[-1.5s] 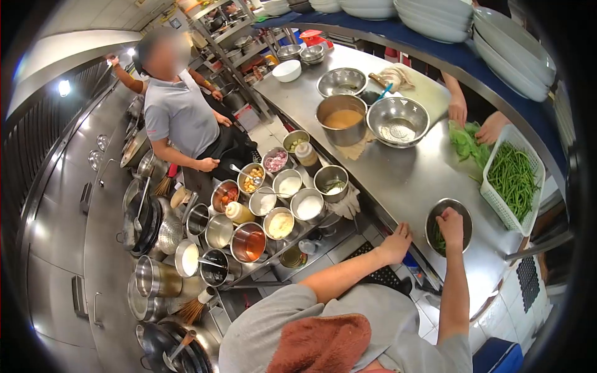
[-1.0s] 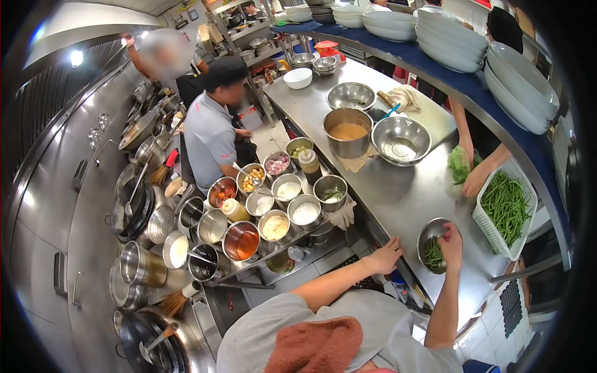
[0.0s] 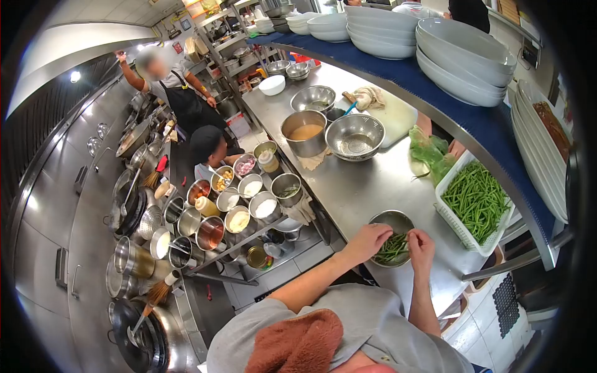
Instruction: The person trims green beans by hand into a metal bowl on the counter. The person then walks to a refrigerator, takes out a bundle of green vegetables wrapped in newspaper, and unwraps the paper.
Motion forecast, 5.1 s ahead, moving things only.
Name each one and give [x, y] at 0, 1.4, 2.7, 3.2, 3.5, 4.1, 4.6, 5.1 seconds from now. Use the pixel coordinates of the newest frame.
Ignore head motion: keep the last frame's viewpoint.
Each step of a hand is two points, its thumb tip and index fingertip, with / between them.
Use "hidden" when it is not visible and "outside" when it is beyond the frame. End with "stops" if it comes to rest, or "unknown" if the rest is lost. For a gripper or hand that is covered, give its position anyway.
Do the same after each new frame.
bunch of green beans: [394, 244] [388, 239] [384, 236] [384, 229] [377, 226] [381, 251] [362, 238] [389, 238]
left hand: [388, 237]/[391, 232] [377, 227]/[384, 224] [383, 240]/[383, 236] [384, 223]/[385, 223] [376, 224]/[380, 227] [378, 257]/[378, 254] [366, 242]/[367, 247] [387, 244]/[388, 236]
right hand: [407, 238]/[407, 235] [402, 235]/[397, 242] [402, 230]/[402, 226] [397, 240]/[396, 237] [399, 240]/[395, 240] [390, 258]/[387, 255] [389, 235]/[389, 230] [402, 230]/[404, 226]

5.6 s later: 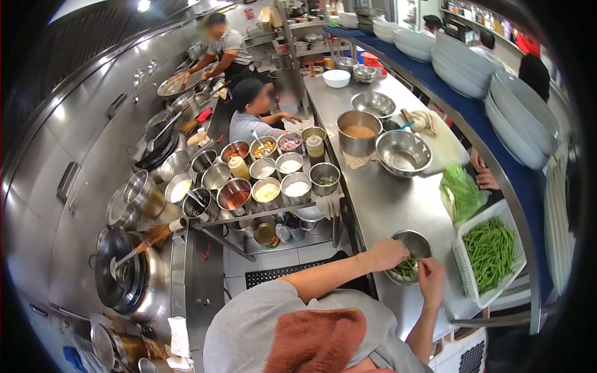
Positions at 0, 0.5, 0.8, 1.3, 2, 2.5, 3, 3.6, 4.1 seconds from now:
bunch of green beans: [407, 260] [405, 264] [399, 260] [399, 246] [382, 229] [409, 251] [400, 249] [403, 244] [395, 239]
left hand: [403, 259]/[400, 258] [410, 263]/[405, 261] [408, 252]/[402, 252] [406, 248]/[406, 248] [385, 229]/[384, 236] [416, 254]/[416, 252] [409, 255]/[406, 256] [405, 244]/[409, 247] [400, 239]/[406, 242]
right hand: [422, 264]/[422, 261] [424, 254]/[420, 257] [445, 248]/[443, 245] [416, 260]/[411, 264] [406, 251]/[406, 250] [427, 255]/[427, 250] [433, 255]/[436, 250] [415, 259]/[415, 257] [417, 249]/[413, 248]

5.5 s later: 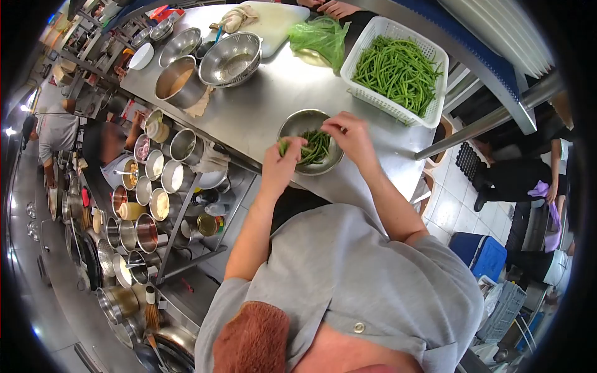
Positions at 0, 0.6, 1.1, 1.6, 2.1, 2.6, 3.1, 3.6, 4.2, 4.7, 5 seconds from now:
bunch of green beans: [286, 146] [280, 148] [256, 152] [309, 146] [301, 150] [276, 145] [252, 142] [264, 149] [307, 144] [276, 134] [250, 140]
left hand: [302, 146]/[303, 148] [289, 138]/[299, 142] [265, 141]/[274, 147] [312, 147]/[312, 139] [305, 149]/[302, 146] [278, 135]/[286, 137] [249, 134]/[260, 135] [272, 141]/[277, 142] [312, 149]/[310, 147] [284, 127]/[291, 131] [247, 132]/[259, 135]
right hand: [331, 125]/[330, 121] [312, 143]/[310, 140] [301, 152]/[295, 148] [323, 139]/[320, 124] [327, 130]/[326, 124] [310, 153]/[310, 158] [312, 140]/[310, 140] [317, 137]/[316, 133] [327, 136]/[324, 135] [318, 140]/[316, 141] [317, 129]/[316, 127]

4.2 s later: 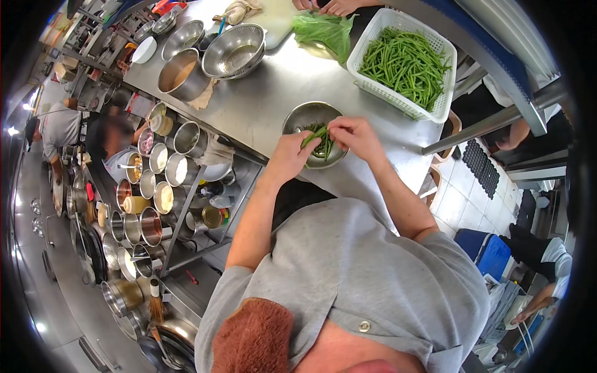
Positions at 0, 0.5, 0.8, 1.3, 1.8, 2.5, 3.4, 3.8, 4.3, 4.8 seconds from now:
bunch of green beans: [312, 137] [280, 127] [254, 133] [275, 142] [283, 144] [302, 131] [283, 134] [275, 133] [274, 135] [314, 137]
left hand: [317, 142]/[315, 141] [288, 120]/[296, 124] [250, 125]/[262, 128] [281, 135]/[288, 144] [291, 136]/[300, 149] [312, 127]/[319, 136] [291, 126]/[298, 136] [276, 122]/[286, 132] [291, 129]/[294, 135] [316, 138]/[312, 131]
right hand: [332, 130]/[329, 129] [323, 133]/[321, 134] [323, 122]/[321, 120] [325, 129]/[323, 128] [332, 131]/[331, 130] [329, 132]/[331, 126] [330, 123]/[331, 117] [317, 136]/[314, 130] [309, 117]/[311, 114] [338, 133]/[338, 130]

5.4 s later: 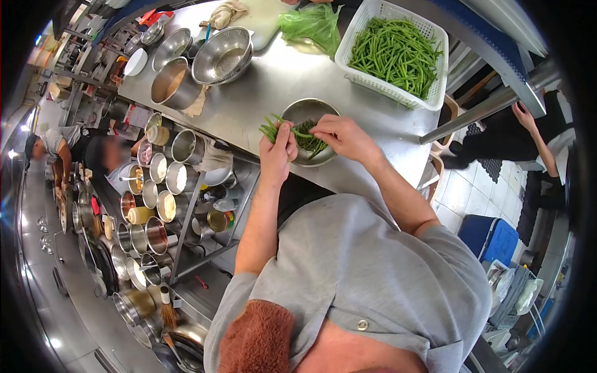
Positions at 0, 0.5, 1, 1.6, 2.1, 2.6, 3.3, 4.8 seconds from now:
bunch of green beans: [278, 131] [259, 136] [253, 137] [303, 136] [276, 132] [271, 134] [268, 138] [276, 135]
left hand: [285, 125]/[291, 127] [272, 127]/[278, 126] [263, 129]/[268, 126] [307, 137]/[304, 130] [291, 131]/[295, 133] [281, 129]/[287, 130] [278, 132]/[282, 133] [289, 131]/[293, 131]
right hand: [318, 136]/[314, 130] [320, 116]/[315, 121] [314, 153]/[311, 150] [323, 125]/[318, 123] [319, 116]/[318, 112] [317, 125]/[314, 127] [324, 130]/[324, 128] [305, 138]/[303, 135]

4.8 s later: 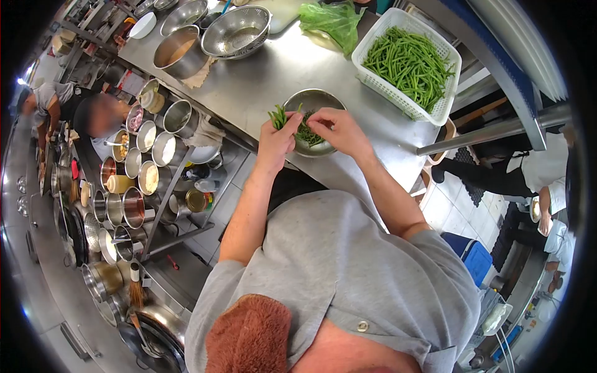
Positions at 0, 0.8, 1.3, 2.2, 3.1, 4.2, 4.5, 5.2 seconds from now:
bunch of green beans: [283, 118] [276, 116] [313, 122] [285, 116] [281, 121] [282, 116] [266, 115] [266, 119]
left hand: [298, 117]/[301, 117] [288, 112]/[289, 122] [317, 124]/[315, 117] [294, 113]/[301, 118] [295, 120]/[298, 125] [294, 115]/[300, 117] [274, 111]/[280, 112] [277, 115]/[280, 117]
right hand: [312, 126]/[310, 123] [319, 125]/[317, 124] [325, 114]/[325, 113] [326, 126]/[323, 123] [322, 115]/[320, 109] [313, 128]/[311, 125] [315, 115]/[313, 112] [309, 107]/[306, 102]

